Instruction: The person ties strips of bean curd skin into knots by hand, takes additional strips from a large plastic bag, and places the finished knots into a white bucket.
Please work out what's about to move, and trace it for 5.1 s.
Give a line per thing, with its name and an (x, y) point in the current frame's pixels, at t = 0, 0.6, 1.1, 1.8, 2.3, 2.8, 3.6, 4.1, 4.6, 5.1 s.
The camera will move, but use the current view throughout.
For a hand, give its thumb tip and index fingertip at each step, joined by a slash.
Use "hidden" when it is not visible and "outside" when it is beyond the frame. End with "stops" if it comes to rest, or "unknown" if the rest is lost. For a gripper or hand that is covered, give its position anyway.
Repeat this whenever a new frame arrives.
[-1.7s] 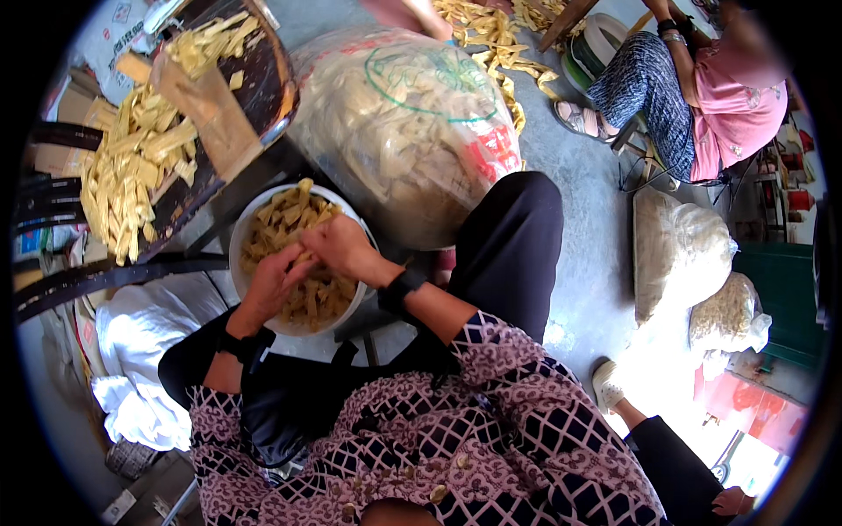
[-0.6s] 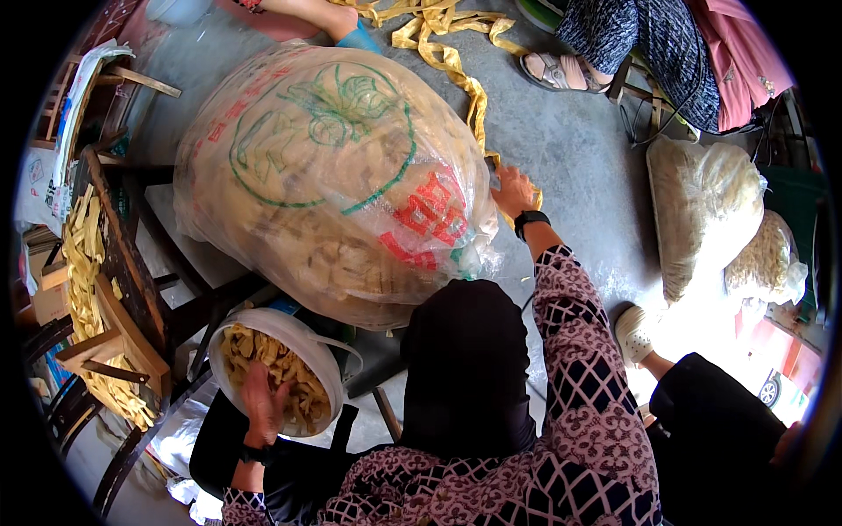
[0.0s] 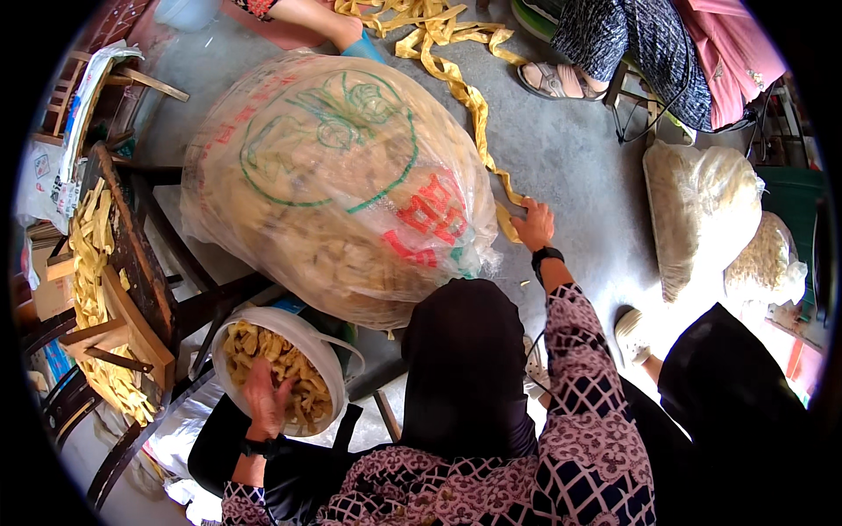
long yellow bean curd skin strip: (479, 121) (472, 123) (533, 74) (490, 186) (260, 416) (297, 408) (250, 468) (273, 395) (250, 369) (231, 408)
left hand: (290, 382)/(274, 371) (294, 379)/(277, 370) (296, 374)/(277, 364) (282, 377)/(277, 382) (241, 375)/(273, 358) (257, 408)/(272, 405) (218, 374)/(255, 354) (299, 402)/(331, 397) (223, 388)/(270, 390) (253, 347)/(286, 340)
right hand: (518, 220)/(527, 204) (510, 232)/(512, 235) (624, 149)/(591, 133) outside/(359, 522) (287, 421)/(287, 416) (420, 181)/(372, 187) (334, 394)/(345, 382) (251, 270)/(237, 255) (222, 351)/(218, 340) (256, 391)/(261, 380)

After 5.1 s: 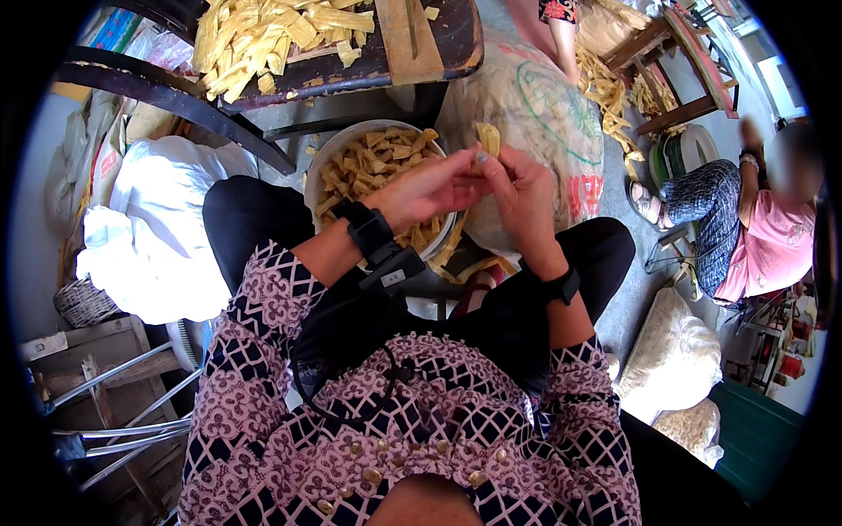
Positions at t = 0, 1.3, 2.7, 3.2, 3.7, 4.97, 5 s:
long yellow bean curd skin strip: (487, 142) (465, 184) (465, 168) (459, 169) (449, 193) (466, 139) (464, 141)
left hand: (472, 145)/(491, 166) (466, 181)/(464, 170) (447, 140)/(428, 165) (442, 144)/(447, 160) (441, 170)/(438, 177) (436, 115)/(439, 154) (442, 116)/(455, 158)
right hand: (483, 160)/(483, 161) (478, 181)/(467, 178) (472, 182)/(470, 174) (480, 195)/(475, 188) (473, 208)/(467, 208) (485, 81)/(472, 84) (484, 86)/(471, 87)

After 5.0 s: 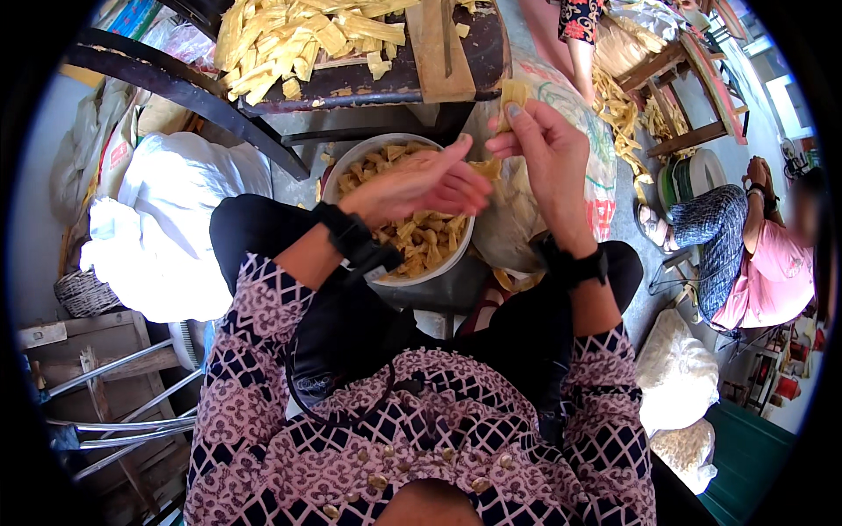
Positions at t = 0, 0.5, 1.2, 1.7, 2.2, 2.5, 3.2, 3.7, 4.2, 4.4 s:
long yellow bean curd skin strip: (492, 166) (509, 185) (501, 204) (499, 211) (486, 199) (490, 204) (491, 189) (490, 189) (494, 194) (489, 204)
left hand: (470, 138)/(479, 180) (498, 161)/(503, 167) (506, 214)/(516, 218) (492, 198)/(514, 185) (481, 196)/(487, 184) (488, 198)/(493, 191) (497, 200)/(481, 191) (461, 142)/(431, 167) (489, 176)/(488, 188) (478, 180)/(473, 189)
right hand: (516, 112)/(501, 111) (558, 181)/(548, 170) (508, 181)/(499, 180) (507, 199)/(497, 221) (490, 203)/(489, 193) (505, 206)/(495, 190) (500, 190)/(485, 193) (503, 214)/(499, 209) (502, 209)/(500, 197) (501, 224)/(498, 215)

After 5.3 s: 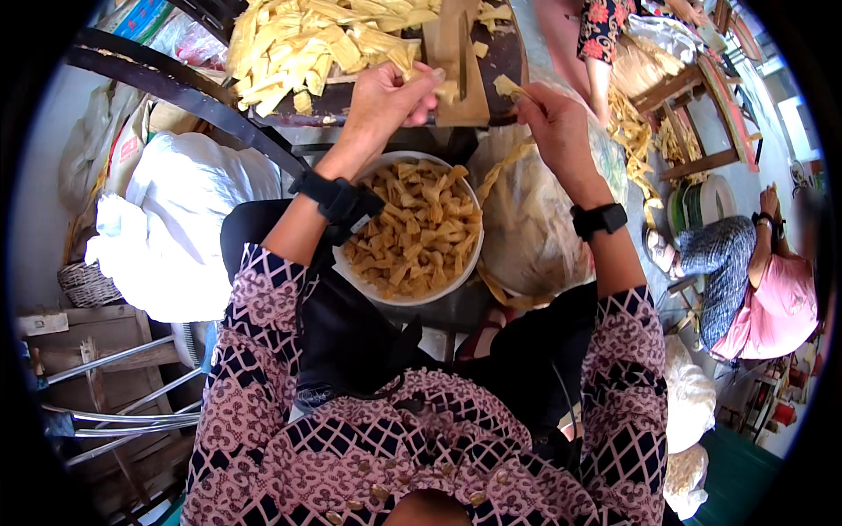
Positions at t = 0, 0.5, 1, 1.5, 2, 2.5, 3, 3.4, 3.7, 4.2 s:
long yellow bean curd skin strip: (503, 164) (514, 215) (532, 225) (506, 248) (498, 229) (493, 238) (501, 239) (509, 233) (518, 237) (498, 245)
left hand: (440, 77)/(433, 88) (489, 194)/(468, 226) (532, 236)/(535, 246) (497, 231)/(522, 221) (497, 223)/(498, 220) (486, 216)/(488, 211) (509, 228)/(486, 231) (480, 178)/(450, 203) (495, 210)/(490, 222) (492, 221)/(486, 222)
right hand: (520, 99)/(517, 101) (553, 173)/(534, 166) (548, 226)/(540, 216) (520, 234)/(508, 243) (497, 236)/(496, 224) (512, 240)/(498, 228) (514, 227)/(503, 222) (522, 260)/(514, 251) (532, 259)/(525, 248) (514, 263)/(506, 256)

